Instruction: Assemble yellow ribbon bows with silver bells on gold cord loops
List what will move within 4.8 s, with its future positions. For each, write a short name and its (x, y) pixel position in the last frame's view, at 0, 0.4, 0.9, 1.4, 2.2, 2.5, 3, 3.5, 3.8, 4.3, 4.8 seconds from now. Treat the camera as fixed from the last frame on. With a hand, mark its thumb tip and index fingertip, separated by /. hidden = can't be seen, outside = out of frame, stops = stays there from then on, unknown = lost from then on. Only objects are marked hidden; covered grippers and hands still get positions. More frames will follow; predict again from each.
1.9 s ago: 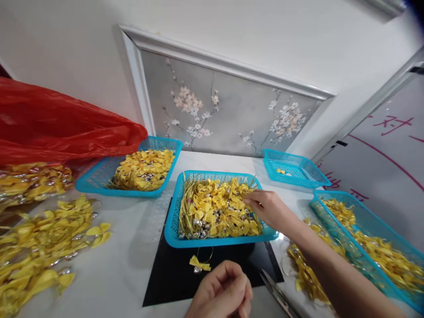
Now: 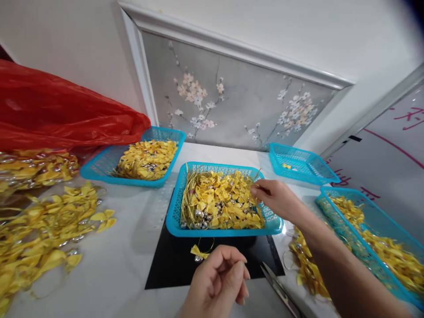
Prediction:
yellow ribbon bow with silver bell: hidden (239, 231) (252, 265) (259, 261) (284, 291) (287, 294) (291, 304) (271, 303) (270, 297) (292, 306) outside
yellow ribbon bow with silver bell: hidden (244, 243) (257, 275) (264, 243) (247, 244) stops
left hand: (247, 259)/(248, 268) (238, 249)/(230, 228) (251, 253)/(252, 251) (255, 261)/(256, 254) (263, 270)/(277, 279) (280, 286)/(280, 294) (288, 295)/(284, 299) outside/(282, 286) (294, 316)/(278, 313) (263, 309)/(250, 287) outside
right hand: (251, 189)/(255, 200) (259, 218)/(256, 238) (271, 245)/(266, 270) (288, 251)/(274, 250) (297, 288)/(287, 275) (301, 288)/(290, 280) (307, 305)/(299, 310) outside/(305, 314) outside/(274, 301) outside/(296, 316) outside

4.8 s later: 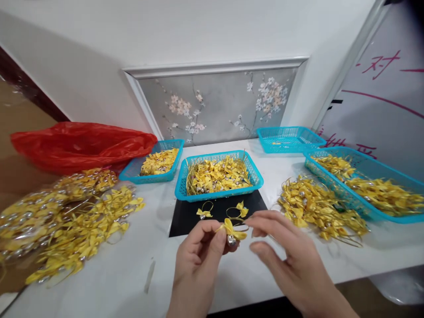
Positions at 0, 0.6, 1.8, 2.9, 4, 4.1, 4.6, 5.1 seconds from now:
yellow ribbon bow with silver bell: (233, 233) (240, 241) (236, 246) (231, 243) (234, 247) (233, 249) (238, 253) (242, 254)
left hand: (227, 227)/(227, 232) (239, 241)/(240, 253) (226, 251)/(237, 263) (220, 240)/(229, 246) (217, 236)/(224, 231) (222, 241)/(229, 241) (217, 231)/(226, 251) (241, 259)/(239, 278)
right hand: (253, 237)/(245, 229) (241, 227)/(244, 245) (236, 230)/(241, 251) (232, 250)/(227, 235) (239, 242)/(238, 251) (240, 241)/(238, 252) (246, 247)/(243, 259) (249, 250)/(245, 257)

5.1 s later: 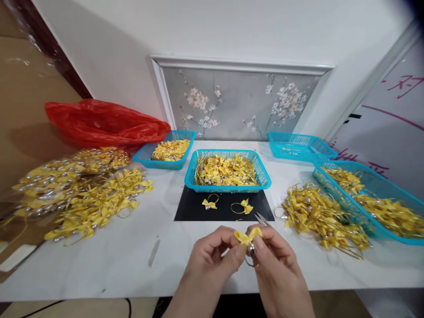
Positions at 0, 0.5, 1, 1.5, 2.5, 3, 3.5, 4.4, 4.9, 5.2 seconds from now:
yellow ribbon bow with silver bell: (248, 239) (240, 238) (244, 239) (242, 239) (239, 240) (244, 258) (237, 271) (234, 238) (242, 248) (241, 252)
left hand: (247, 243)/(244, 259) (234, 244)/(240, 255) (240, 243)/(238, 259) (237, 248)/(241, 259) (226, 250)/(245, 251) (244, 270)/(244, 264) (239, 268)/(242, 272) (235, 231)/(232, 225) (241, 238)/(244, 242) (247, 243)/(245, 250)
right hand: (255, 237)/(250, 243) (253, 240)/(251, 240) (248, 224)/(247, 237) (244, 231)/(244, 248) (243, 235)/(242, 252) (245, 251)/(242, 248) unknown

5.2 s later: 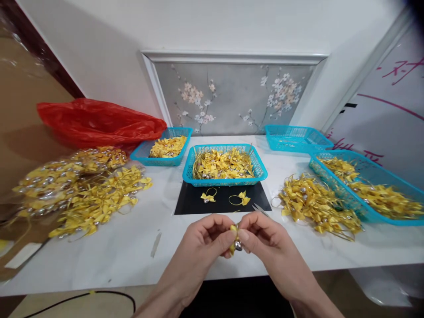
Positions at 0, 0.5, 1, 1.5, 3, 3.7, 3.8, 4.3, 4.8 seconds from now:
yellow ribbon bow with silver bell: (235, 238) (234, 233) (237, 227) (241, 223) (238, 223) (242, 223) (244, 223) (248, 233) (247, 235)
left hand: (241, 230)/(239, 236) (235, 223)/(229, 224) (232, 207)/(234, 208) (236, 215)/(233, 215) (237, 225)/(239, 224) (231, 224)/(243, 230) (231, 225)/(245, 229) (234, 230)/(248, 238) (235, 232)/(249, 241)
right hand: (239, 228)/(241, 237) (243, 231)/(242, 235) (244, 215)/(247, 227) (252, 208)/(249, 219) (244, 238)/(246, 245) (241, 229)/(246, 244) (244, 226)/(252, 243) (240, 238)/(243, 253) (247, 244)/(250, 241)

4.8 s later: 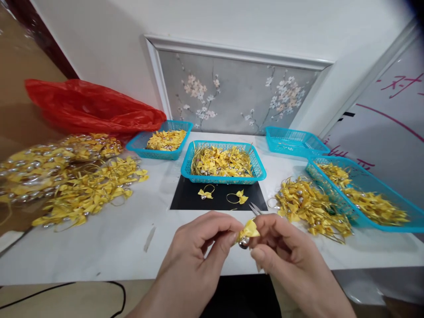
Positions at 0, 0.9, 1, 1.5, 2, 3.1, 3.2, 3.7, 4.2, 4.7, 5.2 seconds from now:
yellow ribbon bow with silver bell: (247, 233) (249, 241) (249, 241) (222, 235) (197, 191) (193, 193) stops
yellow ribbon bow with silver bell: (241, 197) (241, 197) (241, 197) (241, 197) (241, 197) (227, 206) (227, 210) (229, 225) (240, 245) (240, 242) (230, 238)
left hand: (235, 230)/(250, 239) (239, 233)/(251, 241) (239, 234)/(251, 242) (214, 229)/(218, 233) (190, 189)/(195, 190) (214, 208)/(216, 197) (221, 213)/(223, 204) (226, 216)/(228, 227) (236, 241)/(237, 232) (242, 250)/(239, 232) (233, 243)/(233, 232)
right hand: (247, 242)/(249, 239) (256, 235)/(254, 251) (256, 235)/(254, 251) (247, 229)/(245, 241) (257, 211)/(255, 224) (233, 196)/(231, 201) (233, 198)/(231, 204) (250, 218)/(249, 203) (249, 248)/(248, 252) (251, 241)/(247, 248) (242, 237)/(238, 243)

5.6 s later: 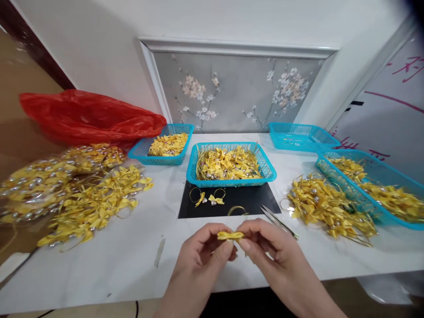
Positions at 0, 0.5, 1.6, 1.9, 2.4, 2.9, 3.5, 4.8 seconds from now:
yellow ribbon bow with silver bell: (231, 236) (200, 203) (206, 206) stops
yellow ribbon bow with silver bell: hidden hidden (242, 238) (247, 254) (235, 245) (231, 244) (241, 234) (251, 240)
left hand: (231, 237)/(232, 232) (195, 208)/(199, 200) (230, 240)/(230, 215) (239, 242)/(241, 253) (230, 232)/(230, 249) (227, 230)/(227, 245) (242, 240)/(239, 252) (241, 236)/(244, 231)
right hand: (243, 236)/(237, 237) (243, 170)/(240, 175) (246, 204)/(247, 214) (247, 212)/(244, 214) (243, 245)/(239, 239) (245, 242)/(239, 245) (242, 248)/(241, 260) (260, 240)/(255, 246)

